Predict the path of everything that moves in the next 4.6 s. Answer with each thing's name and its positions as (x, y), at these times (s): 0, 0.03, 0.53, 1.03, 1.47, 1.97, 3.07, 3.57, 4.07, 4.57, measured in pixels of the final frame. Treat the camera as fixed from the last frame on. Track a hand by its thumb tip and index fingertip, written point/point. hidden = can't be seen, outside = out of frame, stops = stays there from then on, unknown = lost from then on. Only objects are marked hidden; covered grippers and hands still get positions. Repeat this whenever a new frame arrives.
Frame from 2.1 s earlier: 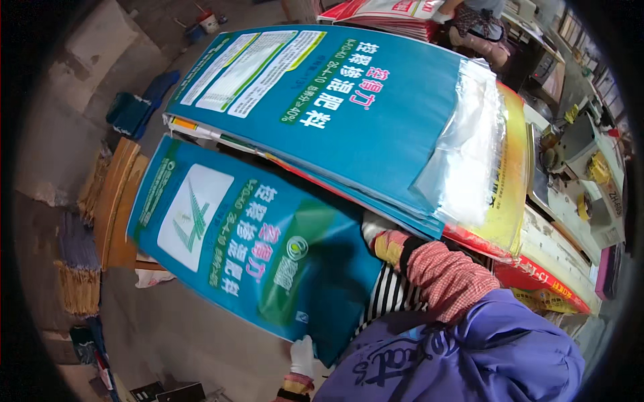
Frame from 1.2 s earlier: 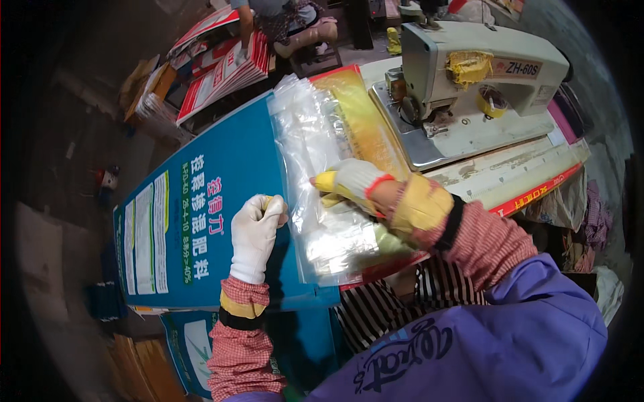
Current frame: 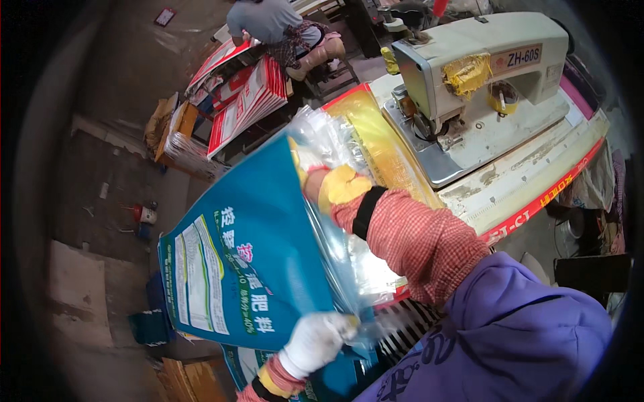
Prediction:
teal fertilizer bag with clear liner: (247, 256) (246, 263) (269, 283) (269, 295) (267, 293) (303, 270) (367, 288) (368, 296) (368, 298) (363, 296)
left hand: (355, 331)/(350, 333) (353, 334)/(349, 334) (279, 163)/(283, 138) (274, 194)/(277, 178) (247, 151)/(245, 155) (275, 64)/(272, 59) (377, 130)/(386, 119) (382, 145)/(387, 139) (369, 133)/(375, 123) (389, 153)/(391, 152)
right hand: (268, 149)/(262, 153) (270, 157)/(266, 160) (260, 191)/(254, 195) (284, 213)/(289, 210) (305, 258)/(307, 255) (443, 312)/(432, 309) (492, 267)/(485, 258) (498, 279)/(491, 271) (498, 273)/(489, 269) (487, 281)/(497, 297)

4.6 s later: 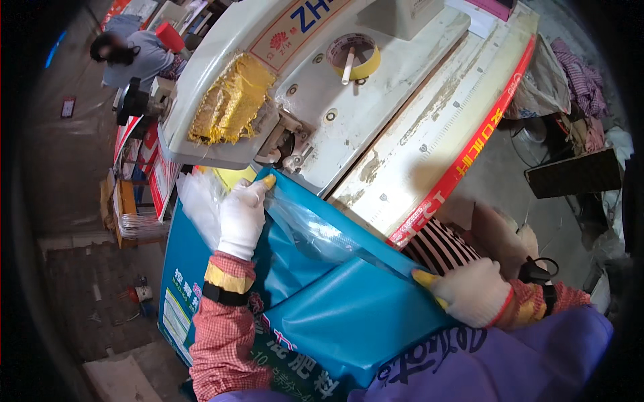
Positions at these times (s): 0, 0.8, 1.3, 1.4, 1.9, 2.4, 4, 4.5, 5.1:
teal fertilizer bag with clear liner: (322, 307) (267, 258) (242, 274) (241, 229) (220, 258) (196, 234) (188, 239) (206, 259) (162, 217)
left hand: (260, 186)/(264, 182) (261, 209)/(253, 203) (316, 291)/(281, 277) (294, 364)/(236, 347) (357, 356)/(336, 352) (267, 336)/(255, 333) (366, 324)/(363, 309) (390, 335)/(383, 334) (239, 258)/(238, 261)
right hand: (418, 287)/(444, 289) (307, 187)/(309, 182) (308, 174)/(300, 170) (259, 156)/(254, 154) (318, 228)/(321, 215) (286, 223)/(290, 217) (341, 213)/(338, 217) (307, 207)/(315, 207) (284, 226)/(265, 197)

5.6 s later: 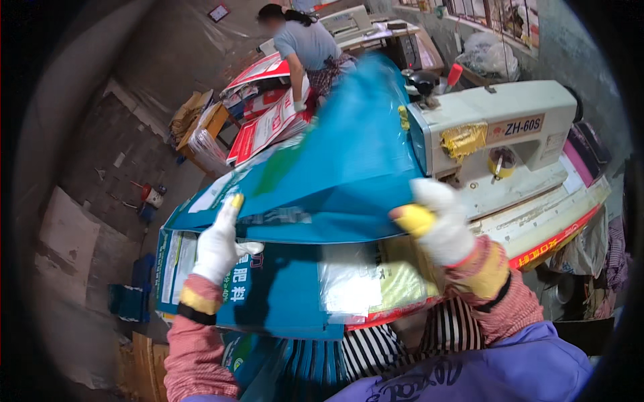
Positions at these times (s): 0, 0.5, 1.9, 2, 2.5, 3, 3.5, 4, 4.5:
teal fertilizer bag with clear liner: (307, 181) (273, 129) (227, 316) (219, 319) (222, 333) (196, 353) (256, 383) (253, 380) (251, 377)
teal fertilizer bag with clear liner: (252, 279) (252, 279) (252, 279) (252, 279) (252, 279) (252, 279) (252, 279) (252, 279) (243, 261)
left hand: (252, 238)/(230, 192) (158, 178)/(157, 152) (247, 399)/(252, 390) (241, 395)/(248, 385) (236, 395)/(244, 390) outside/(201, 401) outside outside (327, 260)/(324, 256)
right hand: (393, 211)/(397, 197) (470, 161)/(470, 138) (240, 340)/(243, 335) (262, 343)/(264, 338) (325, 267)/(311, 253) (233, 299)/(238, 294) (324, 330)/(328, 329) (322, 348)/(324, 342) (345, 289)/(342, 288)

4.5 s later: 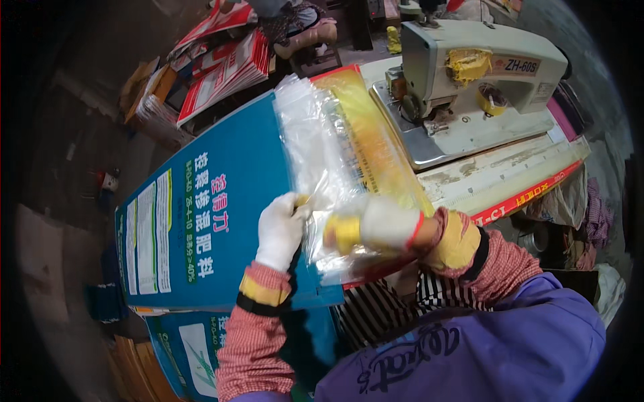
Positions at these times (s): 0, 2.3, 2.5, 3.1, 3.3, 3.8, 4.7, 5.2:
teal fertilizer bag with clear liner: (209, 216) (222, 239) (236, 284) (217, 219) (240, 246) (285, 245) (377, 266) (379, 254)
left hand: (310, 208)/(306, 204) (308, 301)/(314, 286) (285, 125)/(289, 115) (242, 13)/(236, 13) outside (314, 4)/(307, 6) (377, 107)/(384, 100) (381, 130)/(384, 125)
right hand: (343, 240)/(337, 239) (248, 175)/(233, 174) (241, 232)/(234, 204) (284, 260)/(290, 262) (337, 269)/(343, 270) (417, 221)/(418, 190) (482, 257)/(474, 248) (489, 274)/(479, 262)

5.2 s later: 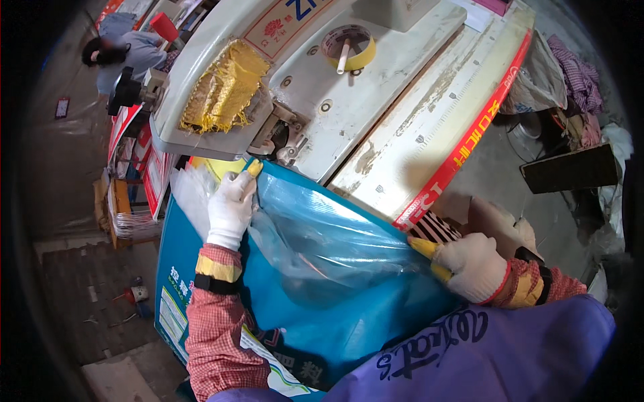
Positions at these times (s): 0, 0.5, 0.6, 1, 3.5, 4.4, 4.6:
teal fertilizer bag with clear liner: (322, 296) (252, 260) (241, 263) (217, 236) (173, 235) (157, 229) (163, 274)
left hand: (252, 184)/(252, 177) (162, 130)/(153, 116) (161, 143)/(155, 129) (366, 284)/(353, 245) (307, 305)/(306, 287) (247, 221)/(247, 224) (237, 347)/(234, 343)
right hand: (444, 273)/(432, 259) (283, 201)/(295, 199) (291, 194)/(289, 189) (292, 191)/(287, 185) (304, 190)/(305, 203) (273, 225)/(259, 200) (241, 211)/(239, 195)

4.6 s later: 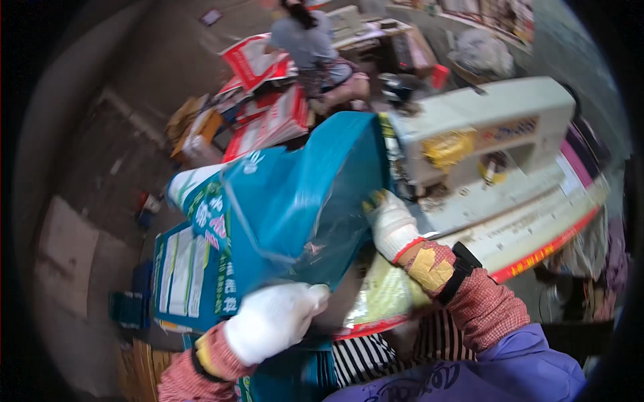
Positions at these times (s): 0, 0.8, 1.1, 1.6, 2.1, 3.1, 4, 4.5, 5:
teal fertilizer bag with clear liner: (282, 206) (201, 184) (244, 248) (251, 301) (239, 308) (242, 321) (222, 329) (224, 391) (267, 378)
left hand: (314, 301)/(318, 296) (150, 182)/(143, 162) (215, 326)/(209, 306) (207, 373)/(218, 370) (238, 390)/(245, 389) outside (237, 388)/(240, 387) outside outside
right hand: (368, 215)/(372, 204) (439, 199)/(442, 166) (387, 258)/(378, 250) (268, 228)/(262, 213) (307, 256)/(324, 246) (313, 328)/(310, 319) (284, 274)/(279, 259) (264, 329)/(271, 322) (342, 319)/(345, 316)

